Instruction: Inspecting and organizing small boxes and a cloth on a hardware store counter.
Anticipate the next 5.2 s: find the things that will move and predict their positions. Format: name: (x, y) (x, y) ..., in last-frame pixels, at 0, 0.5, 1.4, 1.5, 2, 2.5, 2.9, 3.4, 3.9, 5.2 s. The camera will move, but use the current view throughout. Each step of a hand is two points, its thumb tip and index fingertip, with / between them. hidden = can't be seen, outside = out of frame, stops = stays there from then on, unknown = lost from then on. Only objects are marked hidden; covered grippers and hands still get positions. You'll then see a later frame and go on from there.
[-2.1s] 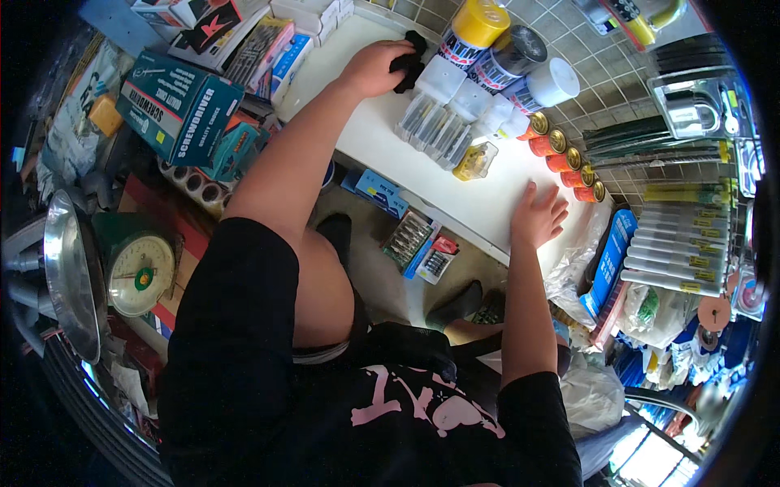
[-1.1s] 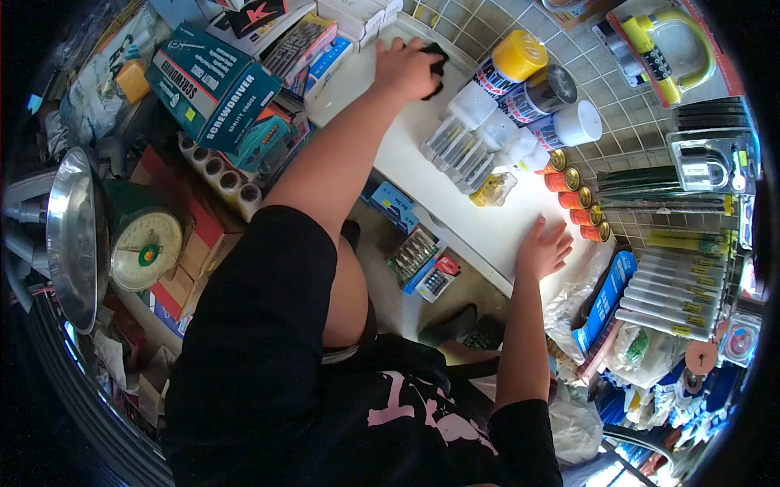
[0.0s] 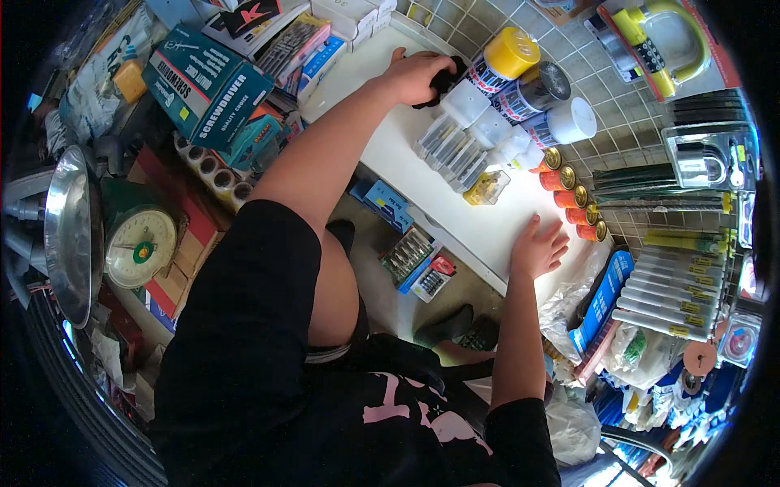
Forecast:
black cloth: (445, 80) (453, 74) (427, 58) (434, 64) (447, 76) (408, 43) (410, 43) (413, 45) (410, 35) (409, 71)
left hand: (432, 91)/(454, 75) (439, 93)/(457, 75) (419, 78)/(429, 58) (422, 82)/(437, 67) (438, 93)/(450, 79) (414, 65)/(404, 45) (415, 63)/(402, 46) (413, 64)/(403, 39) (421, 58)/(405, 34) (399, 95)/(407, 71)

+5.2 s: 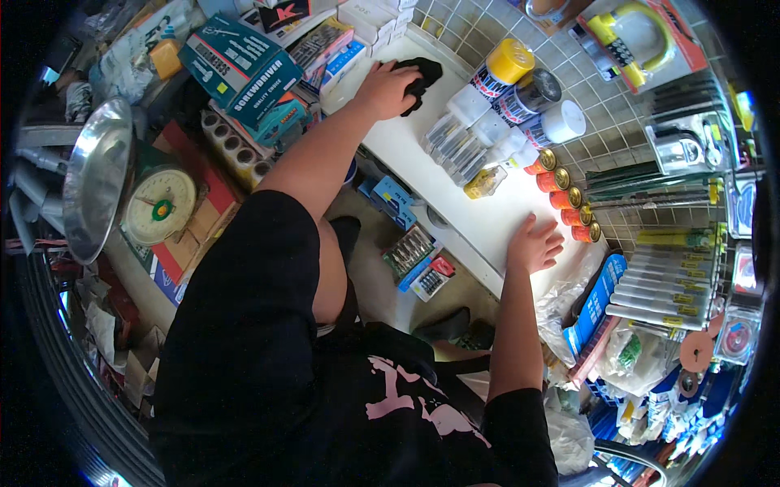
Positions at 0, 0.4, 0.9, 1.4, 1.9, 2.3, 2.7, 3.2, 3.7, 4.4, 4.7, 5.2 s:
black cloth: (420, 78) (374, 93) (392, 70) (417, 67) (395, 114) (401, 129) (402, 145) (404, 165) (454, 276) (433, 270) (372, 114) (402, 62)
left hand: (410, 99)/(419, 78) (377, 119)/(369, 89) (400, 95)/(386, 66) (421, 90)/(418, 58) (393, 150)/(401, 104) (411, 163)/(397, 122) unknown

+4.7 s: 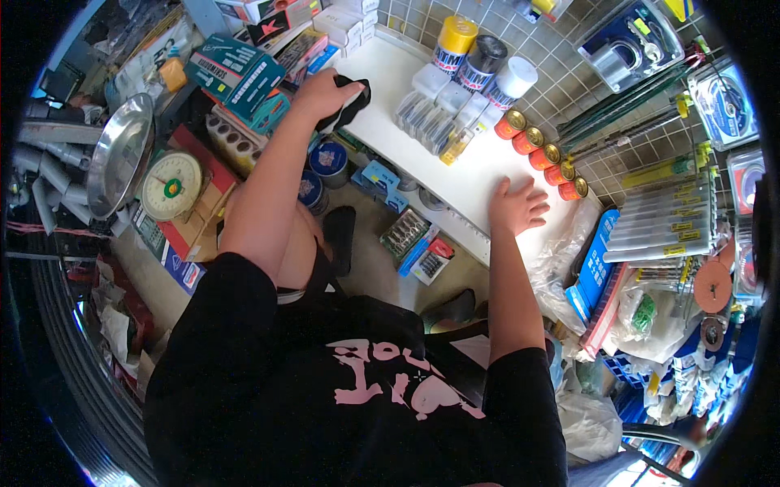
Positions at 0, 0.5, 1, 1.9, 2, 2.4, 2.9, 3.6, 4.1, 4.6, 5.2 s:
black cloth: (349, 103) (375, 60) (373, 60) (338, 93) (344, 86) (362, 67) (380, 68) (374, 57) (394, 65) (376, 47) (402, 57)
left hand: (357, 89)/(342, 85) (406, 80)/(399, 50) (400, 76)/(385, 55) (353, 109)/(348, 91) (357, 105)/(355, 86) (370, 86)/(372, 69) (388, 87)/(394, 72) (385, 72)/(387, 55) (402, 86)/(411, 71) (389, 53)/(381, 37) (413, 70)/(416, 55)

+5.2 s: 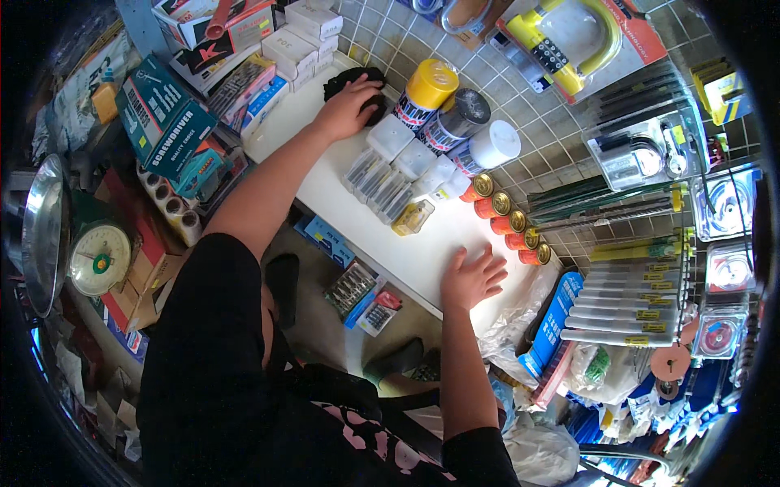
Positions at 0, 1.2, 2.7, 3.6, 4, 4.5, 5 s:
black cloth: (361, 91) (360, 102) (367, 258) (504, 294) (500, 265) (489, 281) (500, 286)
left hand: (371, 108)/(377, 90) (364, 126)/(374, 115) (337, 224)/(355, 219) (398, 229)/(414, 238) (391, 339)/(383, 336) (352, 333)/(352, 325) (313, 241)/(317, 210)
right hand: (462, 250)/(492, 248) (462, 250)/(493, 247) (439, 260)/(471, 248) (467, 304)/(481, 293) (450, 293)/(476, 272) (454, 296)/(468, 292) (412, 318)/(415, 299)

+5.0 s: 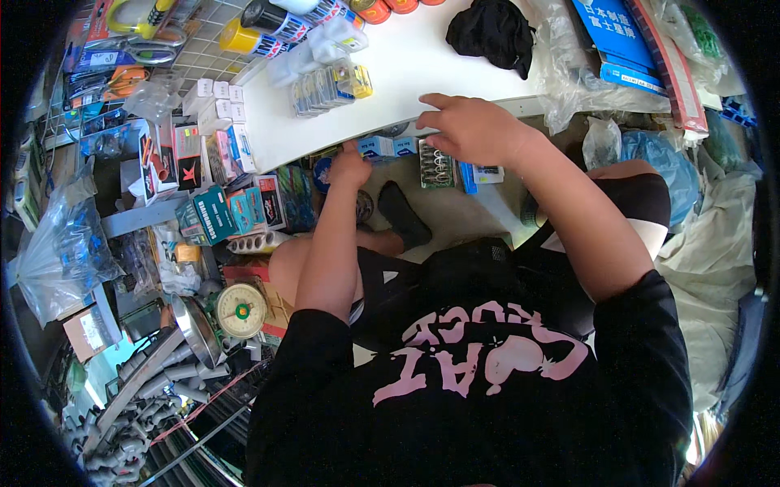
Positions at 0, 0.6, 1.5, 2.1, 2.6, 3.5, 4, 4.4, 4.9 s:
small light blue box: (378, 147) (377, 149) (399, 169) (380, 115) (343, 168) (262, 68) (265, 61) (270, 58) (261, 63)
left hand: (368, 163)/(351, 143) (362, 164)/(359, 137) (394, 175)/(374, 170) (331, 137)/(329, 120) (328, 186)/(303, 131) (269, 81)/(252, 77) (282, 76)/(270, 71) (283, 69)/(269, 63) (284, 78)/(267, 80)
right hand: (436, 140)/(425, 123) (457, 149)/(449, 127) (457, 167)/(450, 136) (414, 75)/(377, 98) (368, 123)/(358, 139) (422, 104)/(427, 106) (424, 110)/(428, 117) (433, 166)/(421, 137) (423, 149)/(411, 135)

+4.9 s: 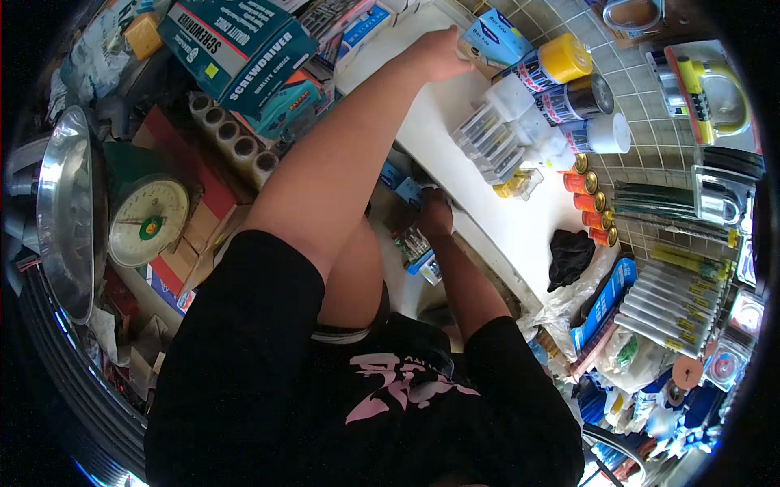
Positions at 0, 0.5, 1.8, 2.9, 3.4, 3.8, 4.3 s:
small light blue box: (411, 192) (425, 245) outside outside outside (458, 6) (461, 7)
left hand: (470, 67)/(451, 37) (502, 129)/(499, 108) (464, 4)/(464, 11) outside/(439, 25) (433, 4)/(443, 28) (429, 12)/(436, 33) (433, 20)/(446, 50)
right hand: (421, 210)/(426, 193) (454, 265)/(454, 229) (506, 22)/outside (479, 20)/outside (476, 21)/outside (468, 33)/(487, 2) (471, 36)/(491, 8)

